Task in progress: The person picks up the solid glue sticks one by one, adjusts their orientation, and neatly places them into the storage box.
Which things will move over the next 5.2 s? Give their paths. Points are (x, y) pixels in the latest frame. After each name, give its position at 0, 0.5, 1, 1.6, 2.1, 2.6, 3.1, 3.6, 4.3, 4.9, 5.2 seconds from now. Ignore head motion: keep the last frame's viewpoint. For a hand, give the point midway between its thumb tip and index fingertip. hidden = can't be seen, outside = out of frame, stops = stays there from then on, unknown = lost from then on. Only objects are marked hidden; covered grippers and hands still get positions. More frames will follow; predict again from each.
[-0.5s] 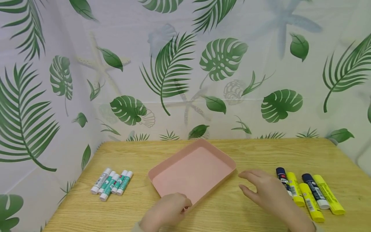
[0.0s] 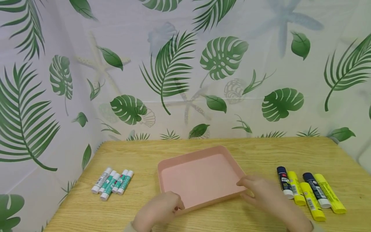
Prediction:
pink rectangular tray: (202, 179) (205, 182) (206, 181) (207, 183) (208, 183) (210, 183) (212, 185) stops
left hand: (187, 205) (181, 203) (186, 196) (178, 179) (177, 177) (178, 178) (178, 177) (177, 179) (179, 181) (178, 179) (177, 179)
right hand: (240, 185) (241, 197) (243, 198) (244, 202) (245, 204) (245, 203) (251, 185) (254, 177) (267, 161) (277, 170) (280, 173)

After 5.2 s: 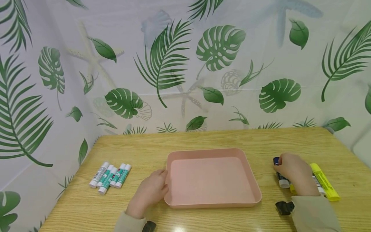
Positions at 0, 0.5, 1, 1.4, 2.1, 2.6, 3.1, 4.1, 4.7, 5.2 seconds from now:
navy glue stick with white base: (281, 173) (278, 172) (273, 172) (272, 172) (268, 166) (262, 164) (245, 168) (236, 179) (236, 180) (239, 181)
right hand: (276, 164) (276, 167) (272, 169) (271, 170) (268, 162) (260, 161) (246, 166) (239, 177) (235, 172) (236, 174)

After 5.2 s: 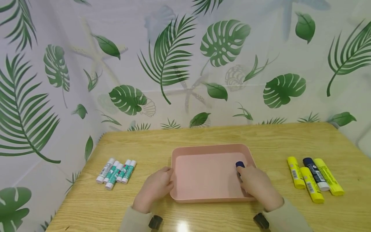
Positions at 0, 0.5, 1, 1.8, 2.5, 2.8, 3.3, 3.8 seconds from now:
navy glue stick with white base: (243, 177) (247, 177) (249, 176) stops
right hand: (240, 170) (244, 170) (248, 168) (244, 169) (240, 162) (237, 159) (244, 157) (257, 155)

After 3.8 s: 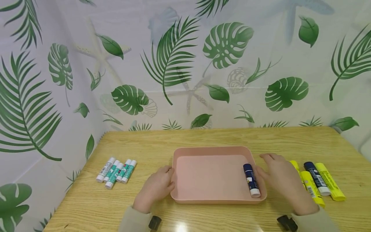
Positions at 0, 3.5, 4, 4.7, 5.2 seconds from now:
yellow glue stick: (297, 176) hidden hidden (291, 171) (290, 168)
left hand: (181, 170) (197, 183) stops

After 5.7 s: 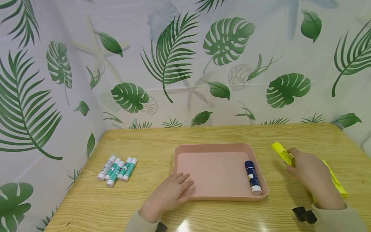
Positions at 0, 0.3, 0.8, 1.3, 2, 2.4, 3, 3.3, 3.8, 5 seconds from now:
yellow glue stick: (286, 157) (281, 153) (270, 154) (252, 159) (242, 164) (240, 173) (238, 177) (239, 179) (242, 179) (246, 180)
right hand: (284, 157) (280, 153) (270, 153) (254, 157) (243, 163) (241, 169) (239, 172) (239, 176) (241, 175) (233, 164)

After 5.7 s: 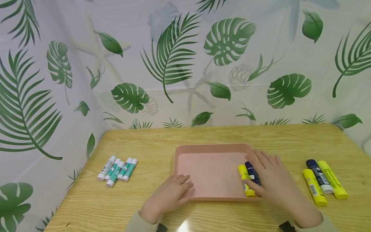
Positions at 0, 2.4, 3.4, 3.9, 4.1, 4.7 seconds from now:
yellow glue stick: (314, 187) hidden hidden hidden (303, 186) (301, 181)

